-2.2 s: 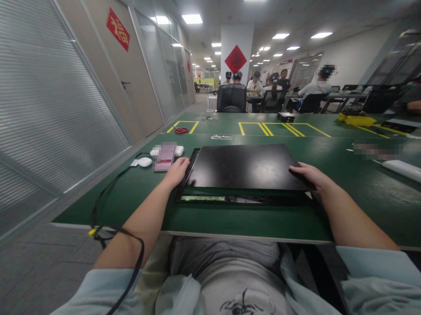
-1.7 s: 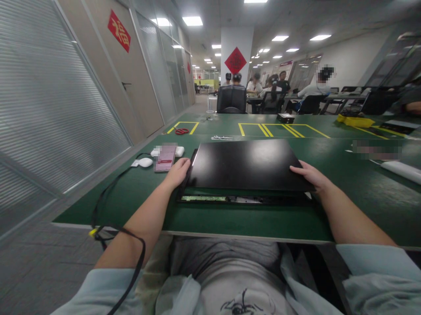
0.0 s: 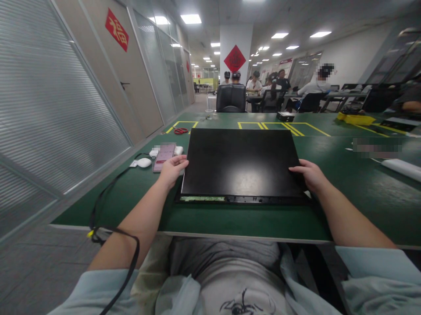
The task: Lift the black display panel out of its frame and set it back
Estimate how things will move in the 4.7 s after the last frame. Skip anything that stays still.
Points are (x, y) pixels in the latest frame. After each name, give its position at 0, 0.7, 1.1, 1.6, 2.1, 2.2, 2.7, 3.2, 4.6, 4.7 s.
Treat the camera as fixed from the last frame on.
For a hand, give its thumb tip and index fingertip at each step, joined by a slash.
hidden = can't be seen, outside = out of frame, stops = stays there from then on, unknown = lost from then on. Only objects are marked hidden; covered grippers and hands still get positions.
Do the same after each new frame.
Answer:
black display panel: (242, 163) (241, 166) (241, 167) (241, 168) (242, 169) (242, 169) (241, 171) stops
left hand: (192, 163)/(186, 158) (196, 168)/(189, 161) (196, 170)/(190, 163) (197, 172)/(192, 162) (196, 173)/(191, 164) (196, 173)/(191, 165) (195, 173)/(192, 167) stops
right hand: (289, 169)/(289, 163) (283, 173)/(284, 168) (283, 173)/(284, 167) (282, 174)/(284, 169) (282, 173)/(283, 168) (281, 173)/(282, 169) (281, 173)/(281, 170) stops

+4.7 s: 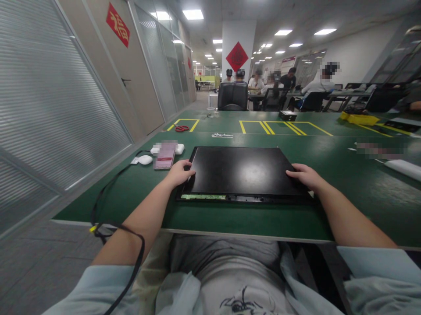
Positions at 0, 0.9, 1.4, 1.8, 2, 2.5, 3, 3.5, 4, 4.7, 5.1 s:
left hand: (195, 172)/(194, 167) (194, 172)/(194, 166) (195, 172)/(194, 165) (194, 171)/(193, 164) (193, 170)/(190, 160) (189, 170)/(191, 159) (190, 168)/(194, 158) (191, 167)/(190, 155) (187, 160)/(185, 147) (191, 157)/(188, 151) (192, 160)/(194, 155)
right hand: (284, 173)/(283, 172) (283, 171)/(285, 169) (287, 168)/(288, 157) (288, 168)/(286, 160) (289, 171)/(285, 165) (290, 172)/(284, 169) stops

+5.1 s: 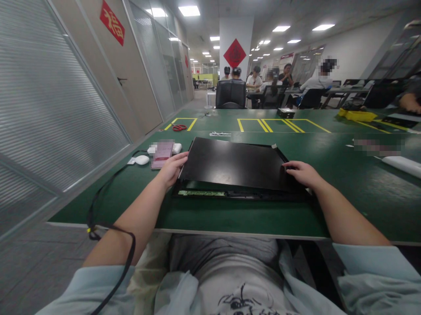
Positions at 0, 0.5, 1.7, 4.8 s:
left hand: (189, 159)/(191, 154) (192, 163)/(192, 153) (191, 163)/(190, 149) (198, 169)/(200, 162)

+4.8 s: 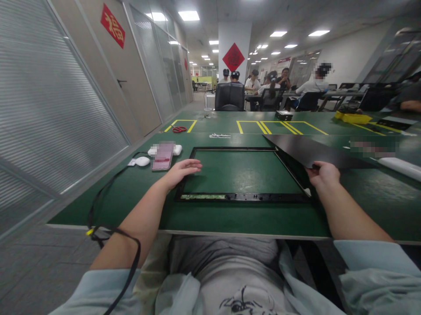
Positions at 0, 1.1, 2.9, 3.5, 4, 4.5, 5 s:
black display panel: hidden (299, 150) (243, 160) (235, 163) (234, 163) (234, 166) (237, 167)
left hand: (199, 170)/(200, 164) (200, 172)/(200, 164) (188, 158)/(184, 156) (184, 161)/(180, 158) (183, 161)/(178, 155) (184, 162)/(179, 156) (188, 166)/(188, 159)

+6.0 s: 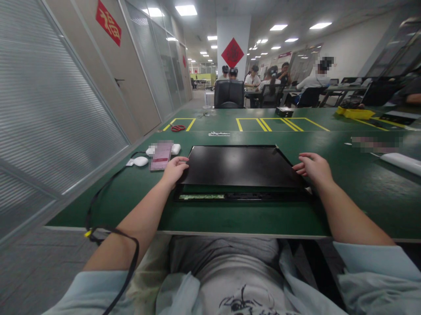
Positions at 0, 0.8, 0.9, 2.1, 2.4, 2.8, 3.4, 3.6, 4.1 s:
right hand: (297, 159)/(297, 156) (296, 160)/(294, 159) (296, 160)/(294, 160) (296, 165)/(292, 162) stops

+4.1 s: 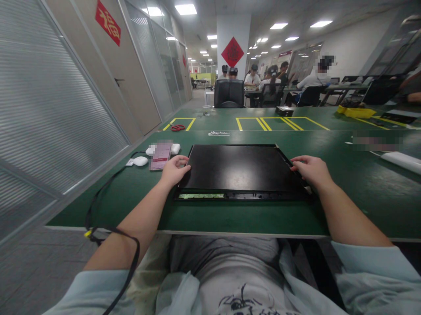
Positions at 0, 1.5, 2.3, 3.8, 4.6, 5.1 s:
left hand: (193, 167)/(188, 161) (187, 169)/(190, 161) (192, 169)/(189, 162) (184, 165)/(184, 160) (187, 170)/(191, 168) (188, 165)/(190, 158)

